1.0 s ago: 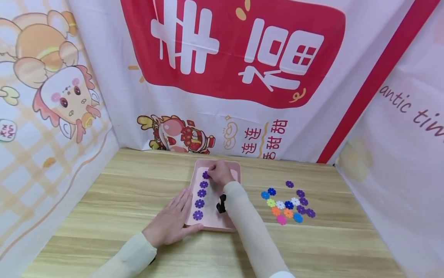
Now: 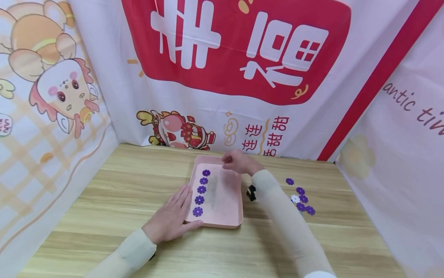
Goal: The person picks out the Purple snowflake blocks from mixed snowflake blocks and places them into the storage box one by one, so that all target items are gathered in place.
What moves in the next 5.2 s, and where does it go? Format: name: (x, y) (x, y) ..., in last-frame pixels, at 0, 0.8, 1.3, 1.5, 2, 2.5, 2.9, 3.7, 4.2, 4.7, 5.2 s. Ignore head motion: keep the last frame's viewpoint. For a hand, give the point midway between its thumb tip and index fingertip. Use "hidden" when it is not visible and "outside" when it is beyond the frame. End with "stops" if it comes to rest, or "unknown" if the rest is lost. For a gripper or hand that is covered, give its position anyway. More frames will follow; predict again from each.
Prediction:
purple snowflake block: (310, 210) (310, 210) (311, 211) (308, 208) (308, 208) (309, 207) (309, 204) (243, 180) (212, 197) (211, 209) (210, 212)
right hand: (219, 165) (281, 182) (304, 203) (305, 207) (304, 208) (304, 208) (304, 202) (238, 180) (207, 195) (206, 204) (204, 206)

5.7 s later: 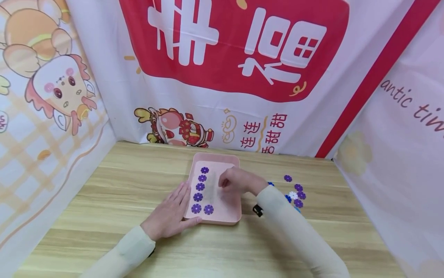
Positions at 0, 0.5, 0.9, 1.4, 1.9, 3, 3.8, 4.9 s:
purple snowflake block: (288, 178) (288, 178) (288, 178) (288, 178) (286, 178) (277, 173) (245, 170) (211, 195)
right hand: (218, 188) (259, 165) (280, 171) (283, 178) (281, 178) (275, 172) (242, 168) (209, 192)

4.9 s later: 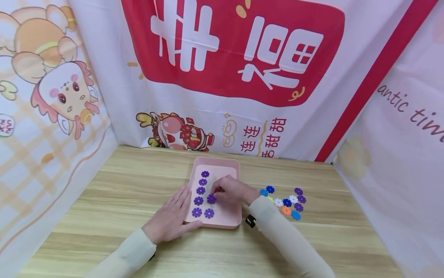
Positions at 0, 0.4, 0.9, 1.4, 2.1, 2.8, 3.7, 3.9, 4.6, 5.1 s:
purple snowflake block: (298, 191) (298, 191) (298, 191) (298, 191) (299, 191) (297, 191) (287, 185) (279, 184) (241, 184) (220, 190)
right hand: (210, 196) (208, 197) (221, 184) (254, 181) (296, 194) (293, 190) (283, 184) (276, 181) (237, 181) (217, 187)

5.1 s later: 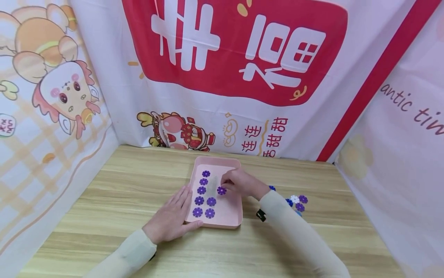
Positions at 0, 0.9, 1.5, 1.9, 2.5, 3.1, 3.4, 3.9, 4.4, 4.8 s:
purple snowflake block: (221, 190) (213, 191) stops
purple snowflake block: (303, 199) (303, 199) (303, 199) (303, 199) (303, 199) (303, 198) (302, 198) (302, 198) (305, 194) (286, 184)
right hand: (218, 187) (209, 187) (229, 176) (267, 179) (298, 193) (297, 198) (298, 199) (297, 199) (299, 194) (281, 184)

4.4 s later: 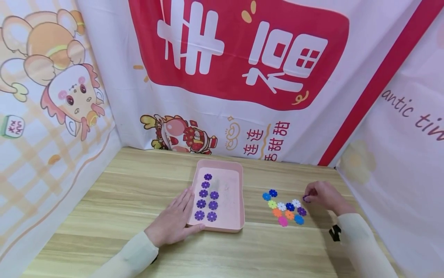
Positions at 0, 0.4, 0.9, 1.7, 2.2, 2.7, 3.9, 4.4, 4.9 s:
purple snowflake block: (307, 198) (288, 188) (256, 171) (218, 180) (216, 185) stops
right hand: (301, 198) (283, 188) (251, 172) (216, 177) (213, 182) (218, 177) (291, 204) (296, 211) (299, 211)

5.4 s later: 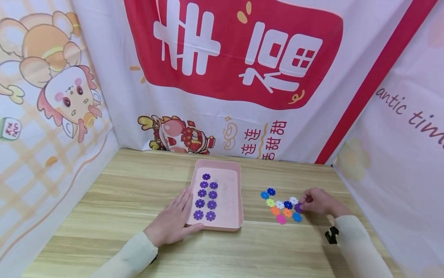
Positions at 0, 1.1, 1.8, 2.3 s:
purple snowflake block: (299, 208) (247, 178) (217, 172) (216, 176)
right hand: (297, 206) (244, 176) (216, 170) (216, 175)

